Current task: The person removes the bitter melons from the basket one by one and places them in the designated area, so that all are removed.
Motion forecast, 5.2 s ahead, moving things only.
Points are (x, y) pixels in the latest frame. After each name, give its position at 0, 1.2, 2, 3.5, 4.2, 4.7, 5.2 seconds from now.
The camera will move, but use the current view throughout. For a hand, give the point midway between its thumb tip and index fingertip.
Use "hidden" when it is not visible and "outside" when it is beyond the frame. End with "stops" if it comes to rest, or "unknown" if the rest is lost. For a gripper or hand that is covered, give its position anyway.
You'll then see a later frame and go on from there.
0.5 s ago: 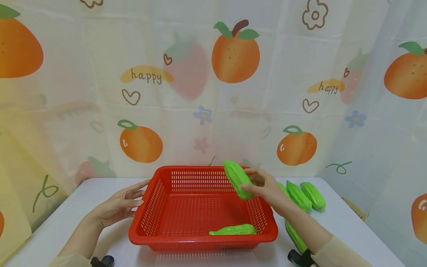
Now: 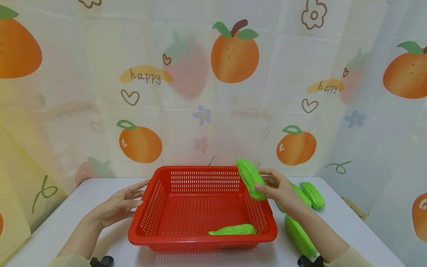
green bitter melon: (252, 179) (292, 176) (317, 184) (320, 219) (321, 229) stops
right hand: (252, 179) (293, 175) (318, 183) (317, 211) (317, 219) stops

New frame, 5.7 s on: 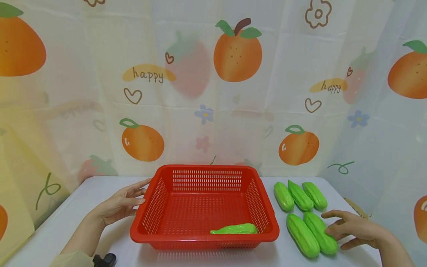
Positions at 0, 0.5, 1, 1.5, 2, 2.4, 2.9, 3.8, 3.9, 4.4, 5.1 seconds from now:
right hand: (320, 223) (322, 218) (318, 204) (299, 190) (279, 188) (264, 191) (248, 197) (227, 217) (226, 220) (226, 226) (227, 225)

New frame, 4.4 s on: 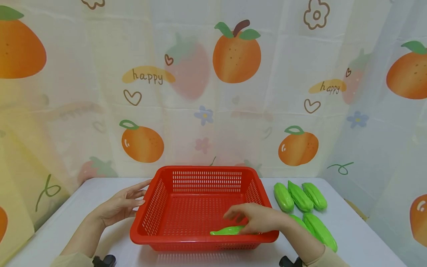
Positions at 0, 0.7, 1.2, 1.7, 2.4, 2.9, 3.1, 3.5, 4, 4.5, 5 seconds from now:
green bitter melon with a pointed tip: (232, 231) (232, 231) (232, 228) (232, 228) (229, 226) (226, 220) (226, 218) (226, 211) (229, 202) (240, 194) (255, 194)
right hand: (226, 227) (227, 225) (229, 228) (229, 229) (227, 227) (224, 221) (223, 218) (222, 208) (226, 199) (237, 191) (253, 190)

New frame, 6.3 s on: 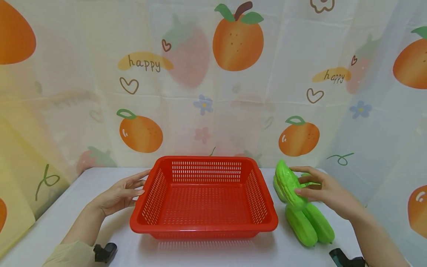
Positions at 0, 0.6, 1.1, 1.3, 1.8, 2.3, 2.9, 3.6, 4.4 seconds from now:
green bitter melon with a pointed tip: (291, 185) (311, 190) (325, 197) (329, 201) (334, 211) (335, 216) (336, 220) stops
right hand: (287, 178) (308, 180) (320, 188) (324, 192) (329, 201) (329, 206) (330, 209) (332, 212) (335, 204)

